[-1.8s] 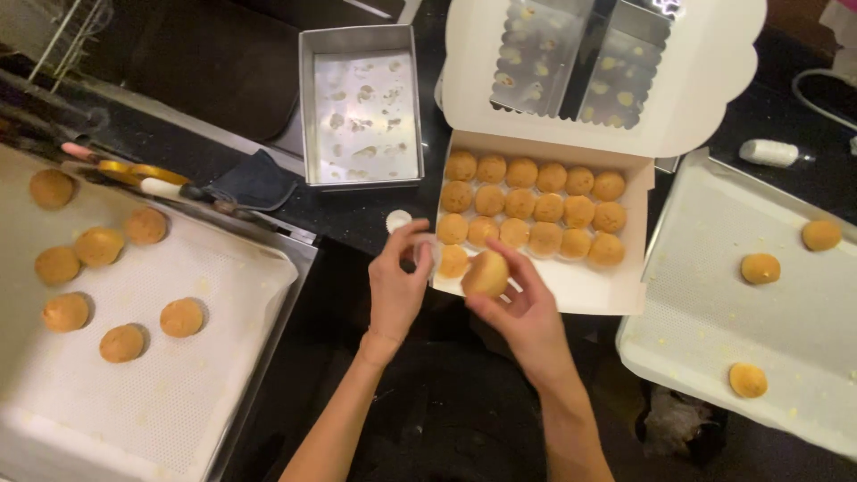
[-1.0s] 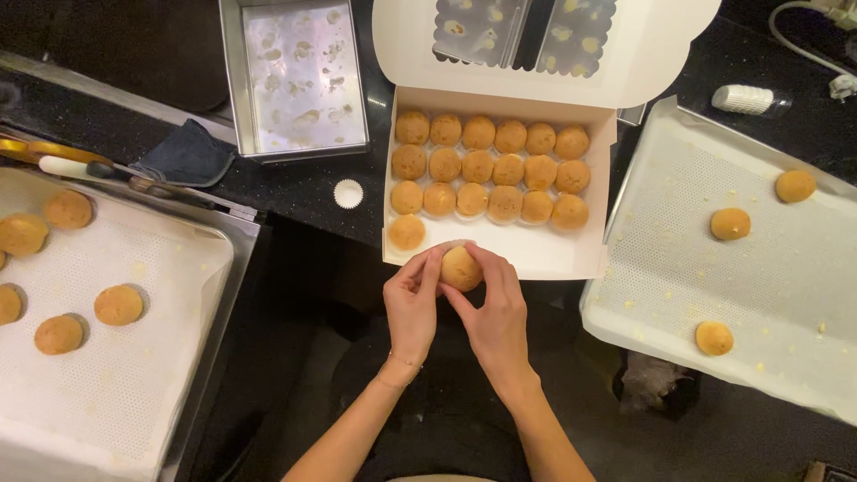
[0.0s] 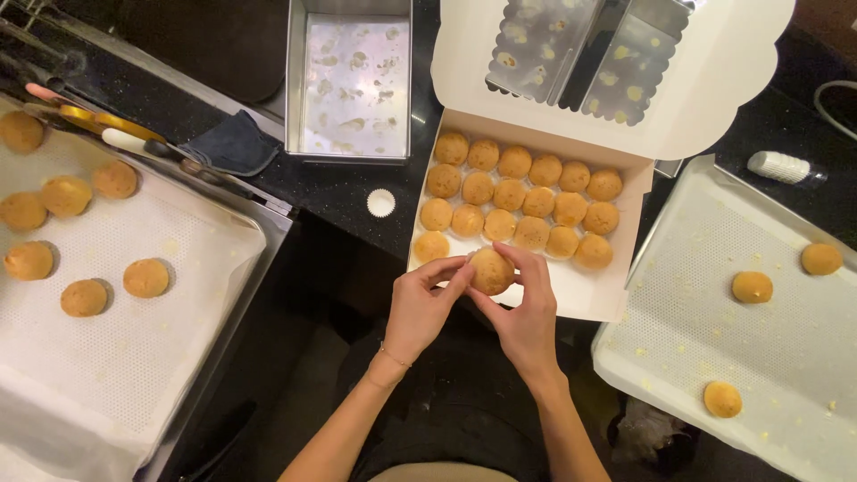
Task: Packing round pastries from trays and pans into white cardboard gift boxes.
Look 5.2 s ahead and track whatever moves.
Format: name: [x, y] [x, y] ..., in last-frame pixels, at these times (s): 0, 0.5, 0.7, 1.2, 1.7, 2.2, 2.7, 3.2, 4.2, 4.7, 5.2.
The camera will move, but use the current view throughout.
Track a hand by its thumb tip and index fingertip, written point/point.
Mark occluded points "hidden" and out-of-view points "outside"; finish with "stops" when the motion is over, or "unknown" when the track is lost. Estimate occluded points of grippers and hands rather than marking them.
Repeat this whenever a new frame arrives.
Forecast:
round golden pastry: [490, 270] [493, 276] [495, 274] [501, 271] [495, 254] [479, 253] [457, 283] stops
round golden pastry: [21, 212] [21, 212] [21, 212] [21, 212] [21, 212] [21, 212] [21, 212] [21, 212] [21, 212] [21, 212] [144, 226]
left hand: [467, 272]/[468, 260] [464, 269]/[465, 260] [463, 270]/[465, 261] [469, 265]/[465, 262] [474, 253]/[470, 246] [479, 258]/[467, 252] [356, 261]/[356, 259] [362, 196]/[355, 185] outside outside outside
right hand: [471, 289]/[498, 242] [473, 295]/[506, 248] [475, 296]/[508, 247] [486, 294]/[518, 248] [473, 269]/[510, 223] [472, 269]/[489, 242] [386, 198]/[390, 188] [376, 197]/[380, 192] outside outside outside

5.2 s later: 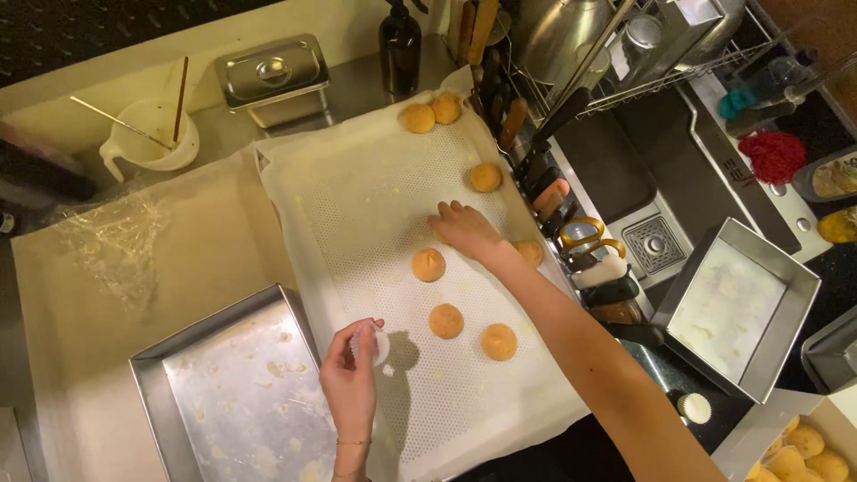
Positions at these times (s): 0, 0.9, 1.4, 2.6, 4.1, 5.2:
round golden pastry: [518, 291] [721, 454] outside outside outside outside
white paper liner: [372, 345] [808, 473] outside outside hidden hidden
left hand: [367, 330]/[373, 324] [785, 458]/[789, 455] outside outside [725, 431]/[718, 429] [719, 426]/[721, 417]
right hand: [447, 235]/[438, 226] outside outside outside [733, 437]/[747, 443] [792, 434]/[800, 425]

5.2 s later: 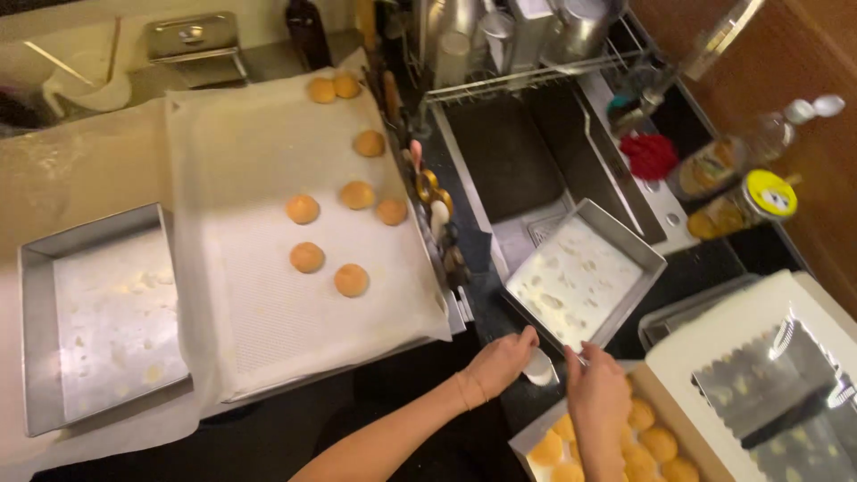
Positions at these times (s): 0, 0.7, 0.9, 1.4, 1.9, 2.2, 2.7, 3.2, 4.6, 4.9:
round golden pastry: [345, 86] [373, 93] [382, 100] [351, 48] [506, 323] outside outside outside outside outside
white paper liner: [538, 361] [236, 197] [221, 201] [213, 158] [479, 296] outside outside hidden hidden hidden
left hand: [525, 348]/[529, 341] [228, 194]/[236, 184] [216, 200]/[221, 189] [214, 159]/[221, 148] [467, 323]/[489, 271] outside outside outside [535, 405]/[546, 393] [521, 409]/[535, 391]
right hand: [570, 349]/[585, 347] [358, 73]/[345, 59] [367, 80]/[352, 70] [301, 37]/[318, 10] [469, 319]/[520, 293] outside outside outside [550, 413]/[561, 410] [539, 429]/[558, 416]

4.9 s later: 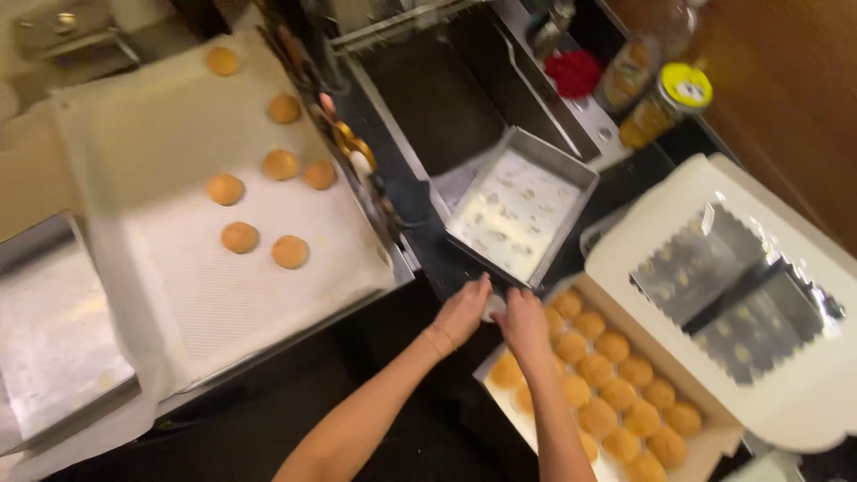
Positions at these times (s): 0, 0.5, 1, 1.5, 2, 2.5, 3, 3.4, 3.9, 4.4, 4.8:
round golden pastry: [283, 108] [283, 108] [278, 95] [241, 100] [464, 317] outside outside outside outside stops
white paper liner: [491, 307] [191, 182] [90, 153] [164, 153] [458, 297] outside hidden hidden hidden hidden hidden
left hand: [477, 302]/[486, 283] [186, 187]/[196, 177] [89, 155]/[99, 146] [177, 146]/[174, 127] [448, 338]/[468, 287] outside/[591, 473] [626, 459]/[624, 421] [483, 326]/[482, 317] [473, 323]/[474, 325] stops
right hand: [495, 316]/[511, 301] [271, 108]/[274, 90] [266, 88]/[252, 81] [197, 95]/[215, 76] [441, 326]/[487, 300] outside outside outside [513, 372]/[522, 361] [488, 329]/[501, 326] [485, 324]/[491, 324]

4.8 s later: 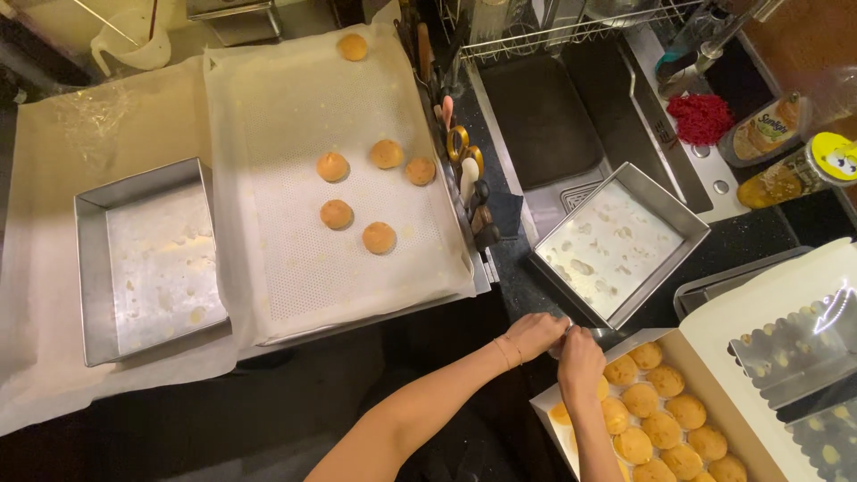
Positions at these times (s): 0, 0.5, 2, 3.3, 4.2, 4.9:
round golden pastry: [420, 171] [420, 171] [420, 171] [558, 447] outside outside
white paper liner: hidden [564, 331] [219, 165] [585, 429] outside hidden
left hand: [560, 338]/[557, 332] [559, 325]/[560, 325] [212, 161]/[213, 167] [586, 417]/[595, 424] outside outside
right hand: [565, 340]/[571, 341] [567, 332]/[579, 333] [400, 206]/[401, 194] [576, 443]/[645, 443] outside outside

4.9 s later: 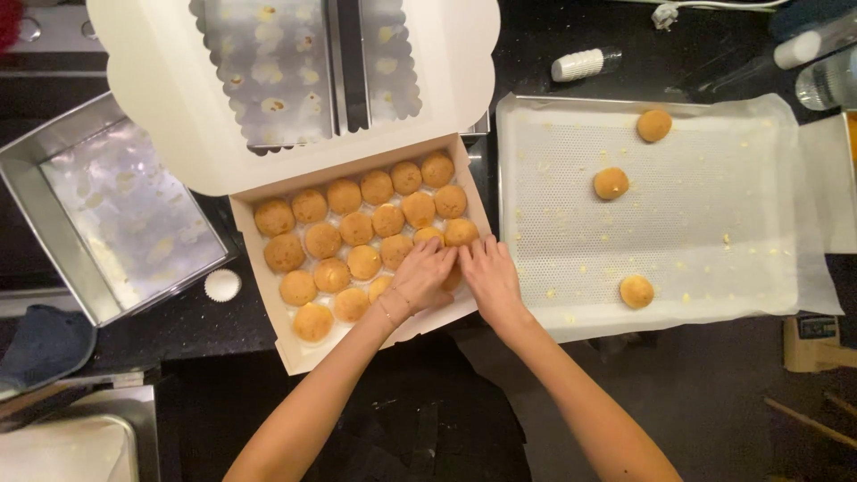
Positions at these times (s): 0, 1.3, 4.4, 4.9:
round golden pastry: [636, 291] [636, 291] [600, 282] [606, 288]
rectangular metal pan: [114, 208] [114, 208] hidden [525, 129]
left hand: [448, 297]/[456, 258] [444, 302]/[443, 280] unknown
right hand: [481, 275]/[471, 254] [461, 294]/[470, 268] [580, 284]/[640, 268] [598, 289]/[632, 265]

